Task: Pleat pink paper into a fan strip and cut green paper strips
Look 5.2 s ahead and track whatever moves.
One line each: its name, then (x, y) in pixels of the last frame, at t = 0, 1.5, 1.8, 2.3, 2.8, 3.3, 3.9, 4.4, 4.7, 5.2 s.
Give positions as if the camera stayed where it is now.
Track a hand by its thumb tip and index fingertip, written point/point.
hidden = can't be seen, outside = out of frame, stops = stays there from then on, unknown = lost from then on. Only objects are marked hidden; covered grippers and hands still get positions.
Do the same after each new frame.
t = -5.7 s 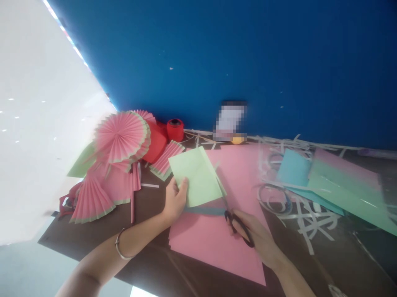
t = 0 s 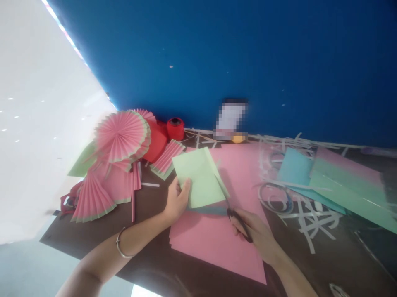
green paper sheet: (198, 177) (205, 184) (205, 184) (205, 184) (205, 184) (204, 184) (204, 184) (203, 185) (203, 184) (211, 194)
left hand: (189, 178)/(191, 176) (195, 184)/(197, 180) (195, 184)/(197, 181) (195, 184)/(197, 180) (195, 184)/(197, 181) (194, 184)/(197, 180) (195, 183)/(197, 182) (195, 183)/(197, 181) (195, 183)/(197, 180) (199, 189)/(203, 186)

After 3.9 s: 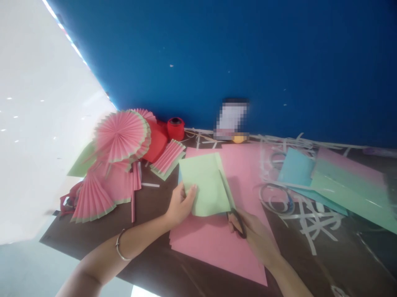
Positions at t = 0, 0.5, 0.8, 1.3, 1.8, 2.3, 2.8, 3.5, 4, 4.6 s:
green paper sheet: (205, 185) (204, 185) (204, 185) (212, 194) (214, 198) stops
black-handled scissors: (233, 209) (232, 208) (232, 208) (238, 206) stops
left hand: (195, 184)/(197, 182) (195, 183)/(197, 182) (195, 184)/(197, 181) (200, 189)/(203, 187) (204, 194)/(208, 192) stops
right hand: (230, 215)/(238, 227) (230, 212)/(237, 226) (231, 213)/(237, 227) (234, 209)/(238, 224) (236, 210)/(229, 213) unknown

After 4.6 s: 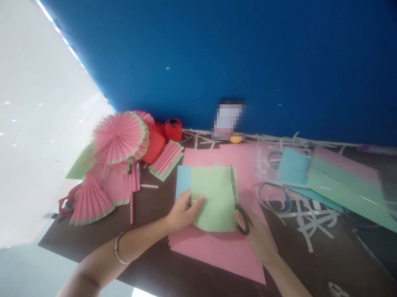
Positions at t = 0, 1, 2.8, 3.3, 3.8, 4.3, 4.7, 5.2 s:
green paper sheet: (213, 199) (215, 202) (213, 200) (211, 196) (186, 168) (178, 149) (174, 149) (174, 149)
black-handled scissors: (237, 203) (240, 204) hidden (251, 196) (234, 197) (231, 199) (247, 212) hidden
narrow green paper strip: hidden hidden hidden hidden (250, 200) (227, 197) (238, 207) (234, 210)
large pink paper sheet: (220, 236) (220, 236) (220, 236) (220, 236) (220, 236) (220, 236) (220, 236) (243, 205)
light blue paper sheet: (184, 179) (184, 179) (184, 179) (184, 179) (184, 179) (184, 179) (184, 179) (193, 195)
left hand: (202, 196)/(207, 194) (203, 198)/(208, 195) (203, 196)/(207, 193) (199, 190)/(201, 188) (189, 178)/(192, 176) (174, 162)/(181, 164) (203, 186)/(208, 181) (226, 195)/(227, 176)
right hand: (235, 208)/(240, 223) (235, 207)/(232, 216) unknown

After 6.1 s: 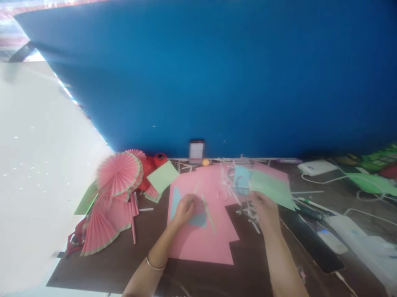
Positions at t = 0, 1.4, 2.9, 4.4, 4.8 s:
roll of white tape: (243, 186) (194, 197) (196, 200) (212, 217) (210, 210)
light blue paper sheet: (186, 211) (194, 217) stops
left hand: (194, 202)/(198, 198) (189, 193)/(191, 201) (196, 198)/(197, 206) (206, 194)/(201, 194) (206, 197)/(200, 197)
right hand: (249, 192)/(248, 193) (231, 205)/(226, 200) (196, 213)/(195, 210) (213, 211)/(213, 216) (209, 202)/(209, 208)

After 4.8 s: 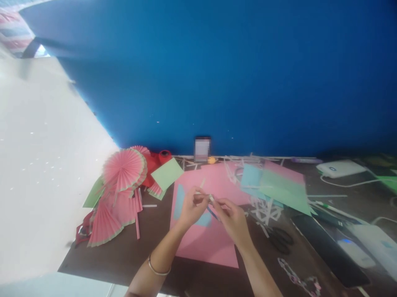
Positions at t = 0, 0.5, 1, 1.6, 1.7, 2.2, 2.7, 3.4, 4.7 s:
roll of white tape: (215, 210) (214, 211) (212, 213) (216, 216) (216, 216) (218, 216) (218, 217) (215, 220) (208, 222)
left hand: (210, 196)/(204, 196) (210, 199)/(205, 198) (202, 191)/(196, 193) (193, 184)/(186, 186) (193, 184)/(186, 186) (193, 188)/(191, 187) (202, 197)/(196, 197) (200, 197)/(199, 186) (196, 192)/(198, 184)
right hand: (213, 202)/(213, 208) (212, 201)/(212, 207) (211, 204)/(210, 196) (215, 213)/(206, 205) (215, 213)/(205, 205) (214, 212)/(207, 205) (213, 212)/(206, 206) (210, 215)/(203, 208) (207, 217)/(199, 207)

